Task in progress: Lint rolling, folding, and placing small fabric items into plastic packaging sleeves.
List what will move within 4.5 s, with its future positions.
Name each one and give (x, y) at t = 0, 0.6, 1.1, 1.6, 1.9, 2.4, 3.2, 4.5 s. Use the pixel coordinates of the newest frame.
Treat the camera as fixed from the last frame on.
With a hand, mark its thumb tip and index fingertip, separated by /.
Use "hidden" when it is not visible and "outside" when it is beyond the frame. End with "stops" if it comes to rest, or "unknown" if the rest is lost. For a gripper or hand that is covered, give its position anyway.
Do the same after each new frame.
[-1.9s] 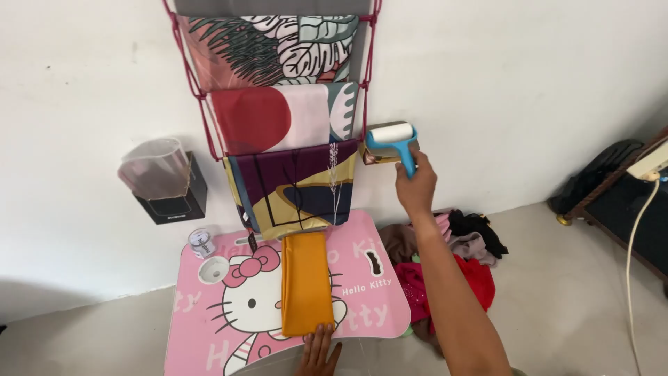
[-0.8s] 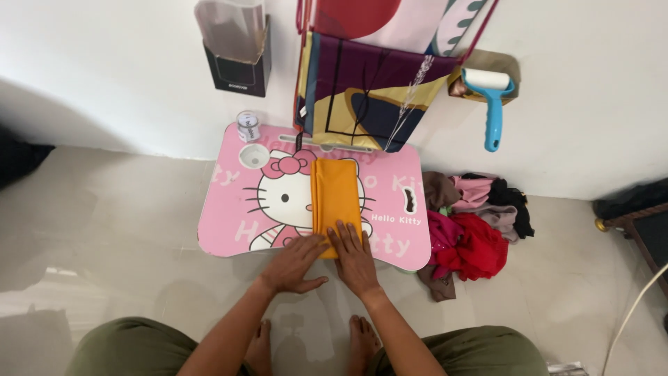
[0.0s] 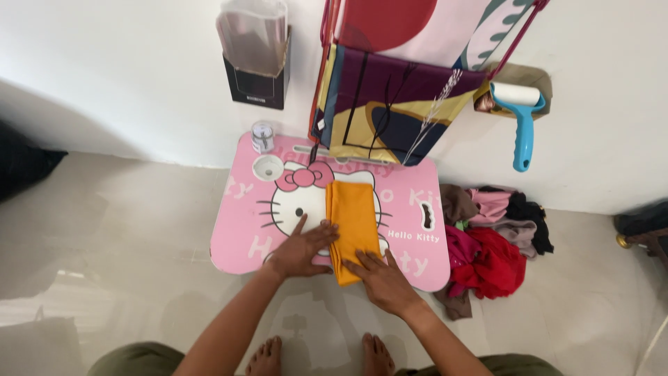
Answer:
orange folded cloth: (354, 230) (354, 215) (352, 221) (353, 220) (352, 217) (353, 219) (349, 219) (346, 215)
left hand: (329, 271)/(337, 235) (338, 233)/(328, 233) (340, 229)/(330, 233) (336, 227)/(331, 218) (338, 224)/(331, 223) (338, 228)/(335, 225) (338, 225)/(330, 222) (327, 224)/(322, 227)
right hand: (368, 282)/(349, 261) (371, 189)/(364, 185) (373, 226)/(389, 201) (374, 229)/(364, 217) (367, 209)/(366, 200) (350, 215)/(341, 204) (343, 198)/(340, 196) (360, 232)/(370, 234)

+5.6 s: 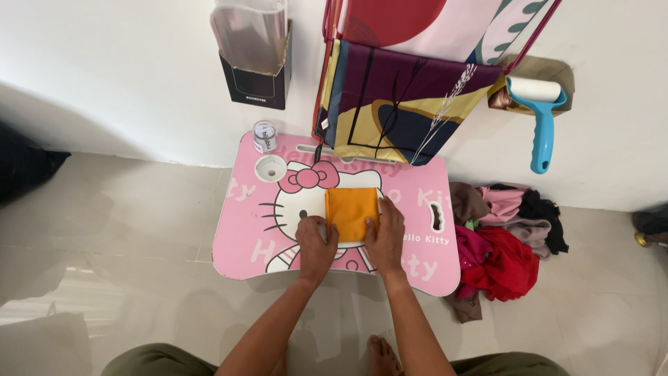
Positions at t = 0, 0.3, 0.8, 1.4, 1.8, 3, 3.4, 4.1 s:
blue lint roller: (542, 112) (542, 112) (542, 112) (538, 113) (532, 149) (376, 227) (372, 204) (565, 92)
left hand: (332, 226)/(325, 222) (358, 232)/(351, 207) (350, 232)/(337, 207) (346, 244)/(334, 216) (357, 273)/(347, 238) (359, 279)/(349, 249) (357, 282)/(348, 250) (342, 274)/(343, 244)
right hand: (369, 219)/(379, 199) (352, 224)/(359, 202) (364, 223)/(379, 209) (516, 140)/(559, 125) (525, 190)/(545, 163) (387, 247)/(387, 229) (380, 222)/(384, 201) (549, 124)/(573, 104)

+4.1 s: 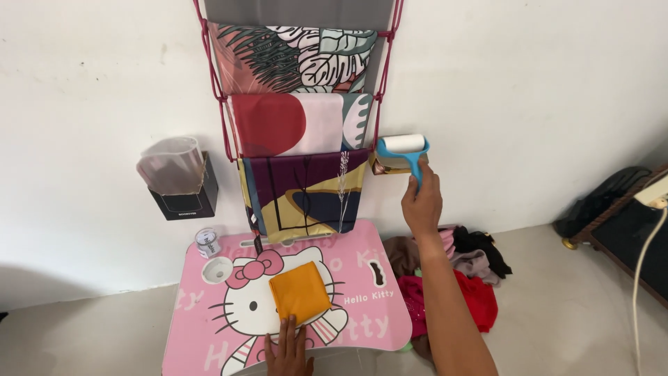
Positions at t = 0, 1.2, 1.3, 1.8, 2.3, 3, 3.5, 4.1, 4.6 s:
blue lint roller: (409, 157) (408, 173) stops
white hijabku label: hidden hidden hidden hidden hidden (223, 232) (291, 281) stops
left hand: (313, 360)/(304, 327) (290, 366)/(290, 331) (263, 336)/(265, 325) (203, 245)/(201, 242) (209, 248)/(206, 245) (216, 237)/(219, 233) (283, 283)/(285, 275) (284, 283)/(286, 276) (271, 276)/(270, 264)
right hand: (413, 179)/(422, 161) (366, 300)/(358, 296) (352, 299)/(344, 289) (334, 300)/(334, 270) (335, 297)/(334, 268) (333, 300)/(332, 273) (330, 309)/(330, 282) (328, 312)/(327, 286) (334, 308)/(334, 281)

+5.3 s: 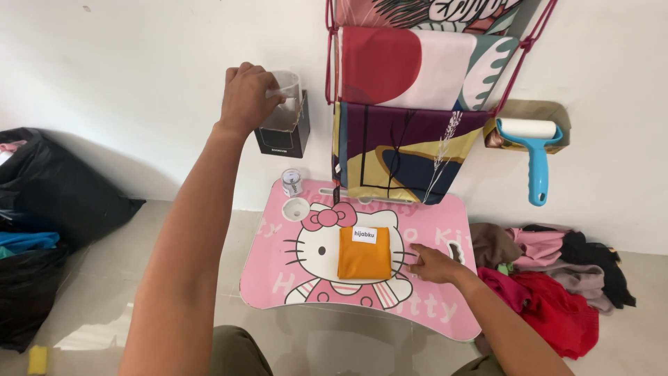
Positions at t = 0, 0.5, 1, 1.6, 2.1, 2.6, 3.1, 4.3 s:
clear plastic sleeve: hidden (284, 92) (301, 94) (359, 230) (350, 209) (347, 220) (339, 223) (299, 231)
left hand: (280, 98)/(274, 92) (279, 80)/(280, 76) (274, 53)/(278, 60) (335, 208)/(346, 218) (316, 198)/(311, 190) (308, 195)/(310, 199) (304, 189)/(308, 190) (294, 229)/(286, 224)
right hand: (409, 268)/(412, 247) (412, 267)/(412, 250) (408, 236)/(408, 215) (378, 229)/(380, 204) (379, 237)/(378, 229) (382, 231)/(382, 232) (381, 237)/(382, 231) (372, 236)/(364, 224)

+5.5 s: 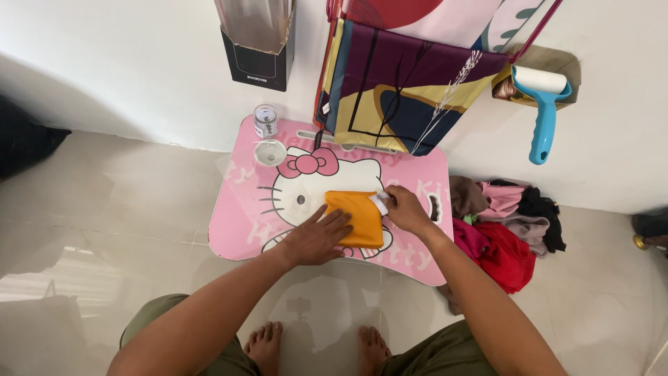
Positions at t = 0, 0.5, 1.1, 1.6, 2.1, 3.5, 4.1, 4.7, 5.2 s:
orange folded cloth: (354, 218) (355, 219) (353, 222) (351, 238) (350, 238) (350, 226) (346, 226) (337, 231) (350, 202)
white hijabku label: (381, 202) (360, 205) (358, 211) (355, 229) (354, 229) hidden hidden hidden hidden
left hand: (341, 254)/(351, 228) (333, 246)/(345, 233) (331, 249)/(342, 233) (332, 257)/(343, 246) (325, 258)/(341, 246) (336, 229)/(335, 221) (335, 215)/(319, 194) (346, 219)/(333, 219) (360, 179)/(349, 175)
right hand: (386, 201)/(383, 198) (364, 204)/(356, 196) (352, 251)/(352, 222) (360, 264)/(350, 236) (360, 264)/(349, 241) (361, 229)/(360, 219) (356, 224)/(357, 222) (350, 230)/(347, 229) (347, 220)/(363, 161)

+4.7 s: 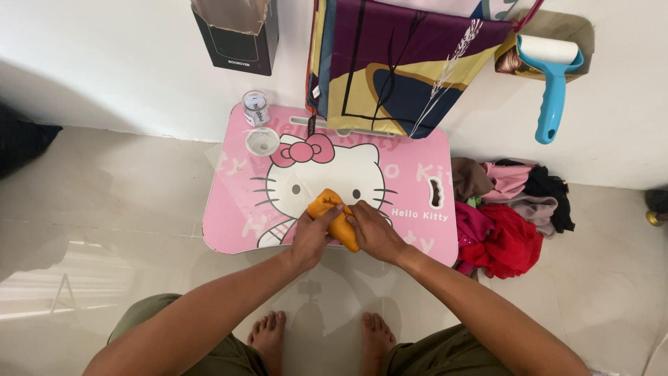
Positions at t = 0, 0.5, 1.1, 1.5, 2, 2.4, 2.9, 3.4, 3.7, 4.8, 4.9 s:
orange folded cloth: (335, 218) (344, 186) (342, 185) (383, 172) (386, 163) (396, 164) (378, 170) (388, 174) (384, 180) (376, 194) (370, 192)
clear plastic sleeve: (261, 180) (261, 180) (261, 180) (261, 180) (263, 143) (302, 108) (300, 118) (309, 108) (313, 111) (305, 126) (311, 129)
left hand: (345, 205)/(333, 205) (355, 163)/(345, 160) (326, 141)/(341, 156) (276, 190)/(215, 165) (268, 143)/(251, 136) (286, 109)/(285, 115) (313, 127)/(302, 129) (285, 109)/(286, 114) (297, 116)/(299, 122) (304, 125)/(300, 130) (310, 125)/(305, 132)
right hand: (350, 216)/(348, 216) (343, 208)/(357, 143) (345, 204)/(325, 175) (383, 183)/(372, 151) (387, 172)/(379, 137) (398, 183)/(400, 136) (384, 185)/(387, 140) (393, 186)/(397, 144) (391, 194)/(392, 150) (377, 215)/(372, 173) (372, 211)/(365, 172)

